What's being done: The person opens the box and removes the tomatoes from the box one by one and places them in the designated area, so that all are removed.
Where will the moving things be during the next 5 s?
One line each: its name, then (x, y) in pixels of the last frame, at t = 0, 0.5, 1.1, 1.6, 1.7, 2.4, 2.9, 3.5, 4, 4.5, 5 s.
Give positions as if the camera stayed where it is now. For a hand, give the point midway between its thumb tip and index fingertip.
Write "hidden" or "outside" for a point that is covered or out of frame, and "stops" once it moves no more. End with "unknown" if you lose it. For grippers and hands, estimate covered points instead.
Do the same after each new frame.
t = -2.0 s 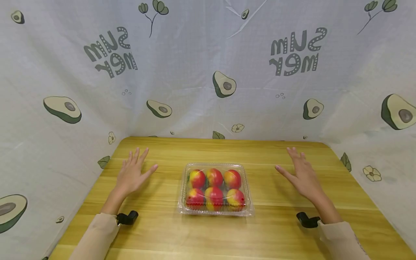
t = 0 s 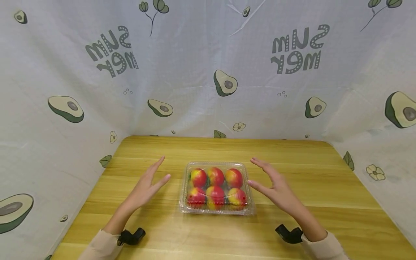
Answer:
left hand: (173, 166) (177, 171) (178, 176) (178, 181) (178, 182) (182, 192) (184, 197) (187, 204) (188, 205) stops
right hand: (257, 172) (245, 178) (232, 185) (221, 191) (219, 192) (208, 201) stops

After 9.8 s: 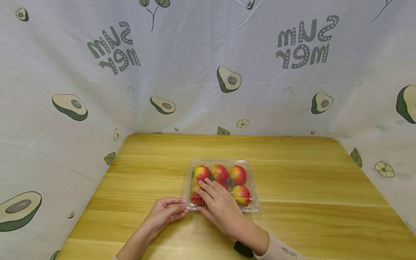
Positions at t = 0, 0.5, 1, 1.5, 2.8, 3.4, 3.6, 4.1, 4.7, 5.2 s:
right hand: (203, 202) (205, 197) (210, 195) (218, 187) (245, 164) (253, 155) (254, 152) (258, 143) (258, 133) (257, 126)

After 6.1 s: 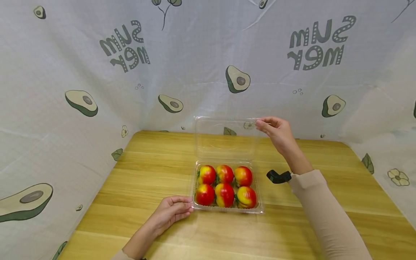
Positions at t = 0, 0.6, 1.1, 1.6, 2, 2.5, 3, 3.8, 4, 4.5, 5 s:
right hand: (265, 123) (263, 119) (262, 118) (259, 118) (259, 121) (259, 124) (259, 127) (259, 133) (258, 135) (258, 138) (257, 140)

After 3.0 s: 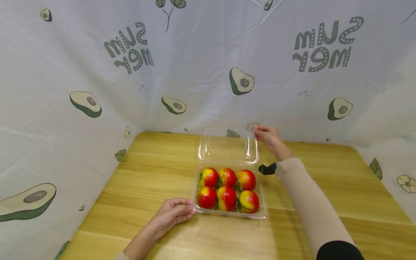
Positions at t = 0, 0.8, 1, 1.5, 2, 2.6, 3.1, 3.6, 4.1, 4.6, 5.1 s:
right hand: (262, 129) (262, 135) (262, 137) (262, 140) (261, 142) (261, 145) (262, 145) (266, 143) (269, 141) (271, 144) (274, 149)

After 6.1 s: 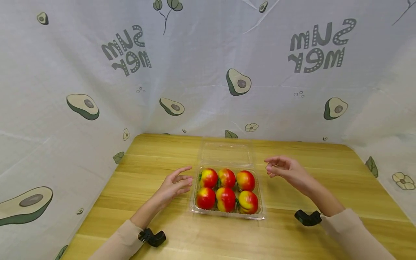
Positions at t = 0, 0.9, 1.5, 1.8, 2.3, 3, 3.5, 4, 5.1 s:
right hand: (275, 167) (271, 179) (264, 184) (262, 188) (259, 190) (255, 197) (254, 199) (254, 202) (253, 203)

